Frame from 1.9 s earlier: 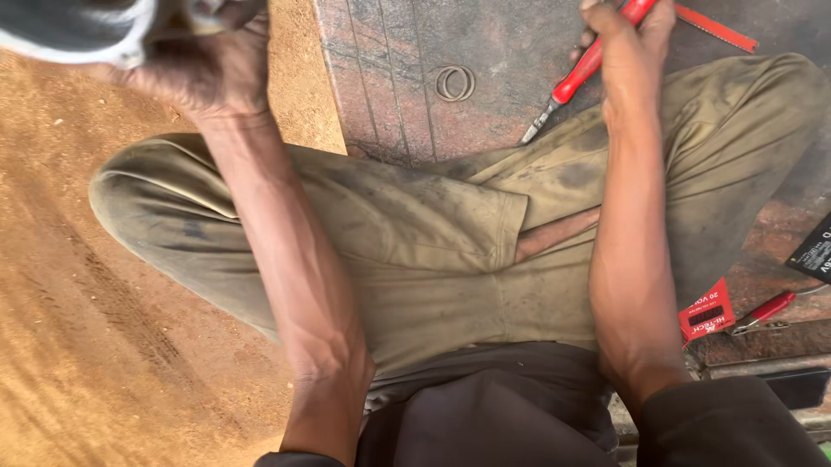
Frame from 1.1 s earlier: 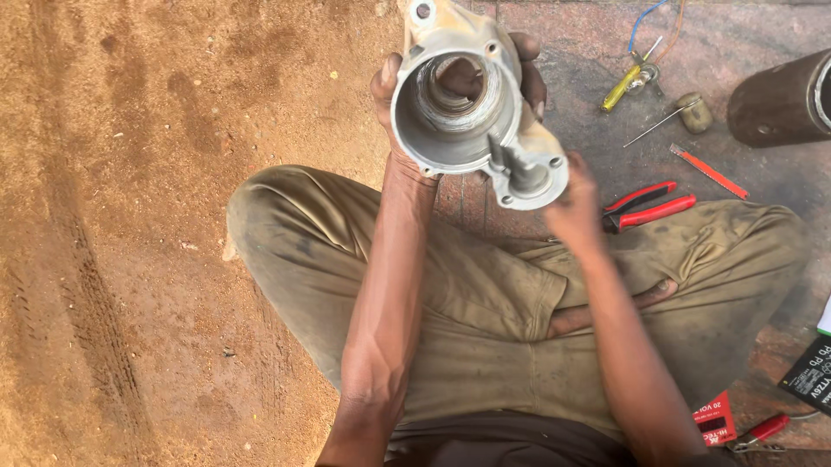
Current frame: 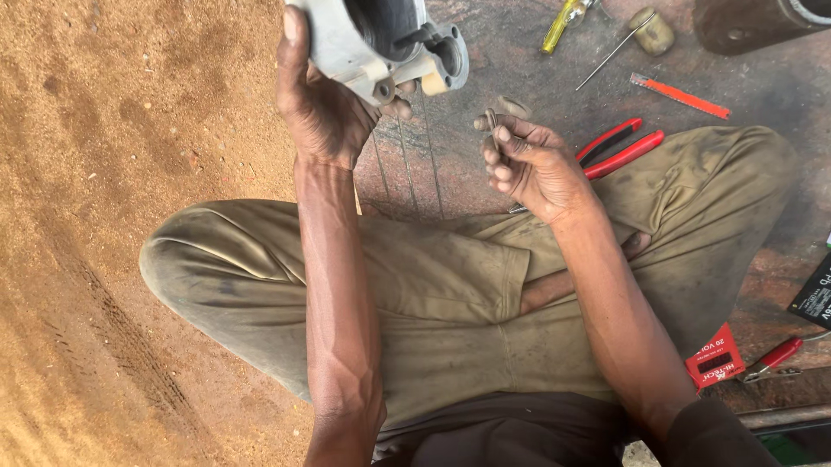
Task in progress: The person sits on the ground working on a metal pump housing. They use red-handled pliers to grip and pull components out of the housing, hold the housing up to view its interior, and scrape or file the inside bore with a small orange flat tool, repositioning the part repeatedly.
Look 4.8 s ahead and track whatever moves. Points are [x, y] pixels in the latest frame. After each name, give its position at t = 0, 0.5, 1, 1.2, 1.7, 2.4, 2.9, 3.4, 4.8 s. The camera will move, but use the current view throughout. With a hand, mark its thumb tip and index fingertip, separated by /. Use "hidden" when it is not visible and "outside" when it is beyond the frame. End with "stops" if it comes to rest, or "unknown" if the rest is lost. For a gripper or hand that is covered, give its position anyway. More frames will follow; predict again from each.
silver metal pump housing: [379, 42] [416, 81] [461, 141] [463, 148] [466, 180] [472, 159] [476, 144] [469, 153] [500, 145]
large red-handled pliers: [602, 158] [602, 158] [602, 158] [602, 158] [602, 158] [602, 158] [586, 164] [610, 206] [534, 170]
thick tan ring washer: [495, 130] [526, 50] [526, 50] [526, 50] hidden hidden hidden hidden hidden
thin metal ring: [497, 137] [524, 142] [549, 118] [537, 120] [547, 104] stops
left hand: [286, 28]/[377, 11] [440, 122]/[391, 46] [434, 172]/[444, 105] [428, 170]/[430, 118] [441, 225]/[417, 187] [441, 182]/[426, 161] [466, 98]/[455, 89] unknown
right hand: [506, 135]/[488, 129] [528, 138]/[523, 122] [562, 119]/[567, 100] [527, 140]/[534, 108] [481, 144]/[487, 115] [523, 128]/[538, 110] [578, 195]/[585, 147] [602, 159]/[661, 122] [575, 185]/[572, 140]

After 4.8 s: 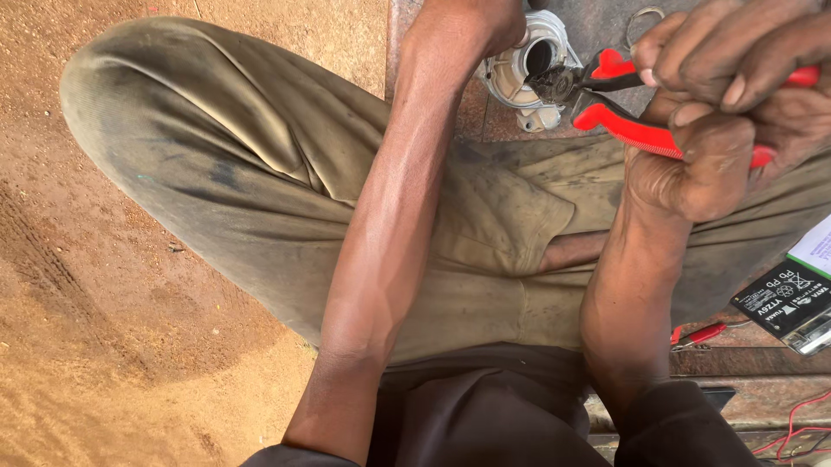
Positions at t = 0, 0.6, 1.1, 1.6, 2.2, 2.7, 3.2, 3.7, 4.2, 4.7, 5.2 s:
silver metal pump housing: [530, 67] [536, 75] [540, 68] [535, 69] [538, 66] [539, 71] [532, 74] [550, 42] [547, 84] [555, 95] [567, 96]
large red-handled pliers: [636, 104] [630, 91] [638, 116] [656, 133] [623, 111] [661, 134] [598, 103] [725, 132] [739, 117] [757, 138] [686, 132]
left hand: [504, 72]/outside [503, 77]/outside [501, 112]/outside [513, 114]/[562, 16] [518, 45]/[562, 10] [518, 47]/[557, 10] [519, 40]/[544, 11] [540, 102]/outside [514, 154]/[592, 37] [537, 165]/[584, 36] [541, 162]/[589, 25]
right hand: [641, 135]/[671, 80] [650, 84]/[669, 52] [655, 123]/[678, 98] [642, 90]/[653, 99] [641, 119]/[665, 81] [628, 134]/[650, 117] [615, 95]/[629, 78] [800, 130]/[816, 124] [751, 62]/outside [802, 156]/outside [707, 136]/[720, 87]

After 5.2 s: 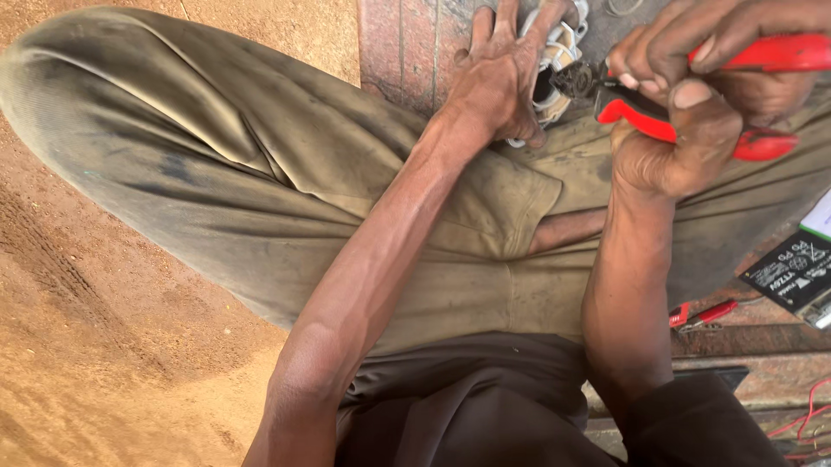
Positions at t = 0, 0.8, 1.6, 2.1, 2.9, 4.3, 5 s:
silver metal pump housing: [553, 71] [550, 78] [549, 81] [545, 75] [541, 80] stops
large red-handled pliers: [662, 93] [662, 86] [673, 106] [662, 82] [615, 79] [649, 89] [701, 103]
left hand: [530, 143]/outside [531, 145]/[556, 15] [533, 144]/[534, 51] [524, 141]/outside [529, 139]/[532, 26] [523, 140]/[531, 21] [520, 144]/[523, 58]
right hand: [690, 98]/[702, 43] [689, 95]/[691, 74] [701, 106]/[687, 91] [682, 94]/[665, 79] [649, 69]/[634, 57] [672, 97]/[662, 83] [761, 156]/[736, 130]

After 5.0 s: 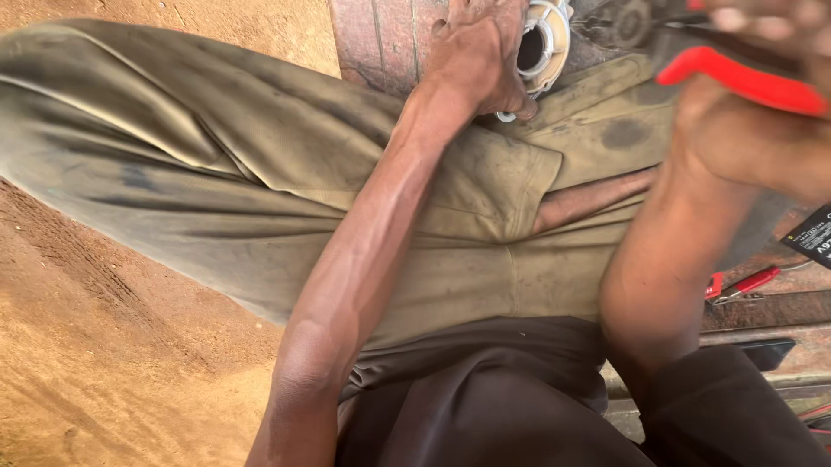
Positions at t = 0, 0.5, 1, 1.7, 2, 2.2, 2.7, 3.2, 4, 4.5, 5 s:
silver metal pump housing: [539, 47] [548, 27] outside outside outside outside outside outside outside [541, 26] [553, 33]
large red-handled pliers: [721, 49] [716, 61] [707, 61] [689, 63] [693, 35] [699, 21] [702, 19] [690, 18] [759, 19] [742, 59] [706, 39]
left hand: [520, 116]/[516, 22] [538, 82]/outside [521, 40]/outside outside outside outside outside outside outside [525, 98]/outside [530, 99]/outside
right hand: [793, 103]/[763, 76] [827, 98]/[779, 64] outside/[778, 83] [782, 83]/[755, 63] [737, 19]/[743, 11] [730, 9]/outside [733, 0]/outside [733, 3]/outside outside [755, 65]/[824, 24] [735, 29]/outside

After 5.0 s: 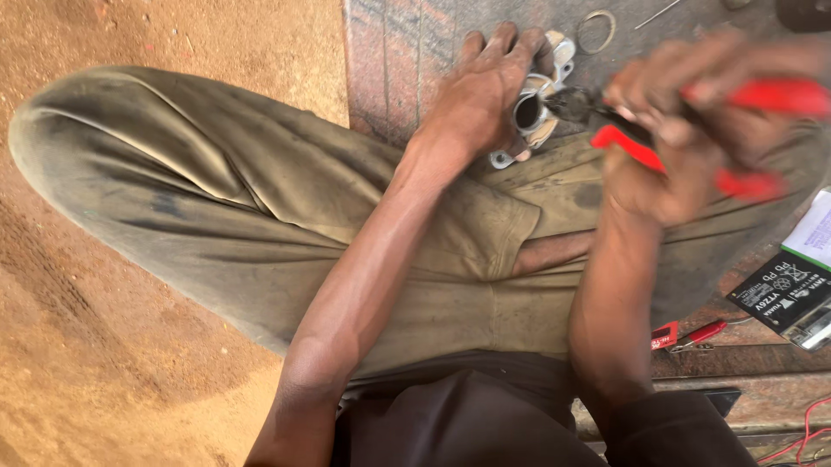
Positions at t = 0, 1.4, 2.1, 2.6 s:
large red-handled pliers: [656, 130] [638, 112] [656, 153] [647, 134]
left hand: [513, 155]/[542, 50] [517, 153]/[544, 32] [515, 156]/[556, 48] [516, 158]/[552, 49]
right hand: [677, 125]/[715, 101] [668, 110]/[692, 72] [689, 163]/[679, 151] [676, 144]/[665, 122]

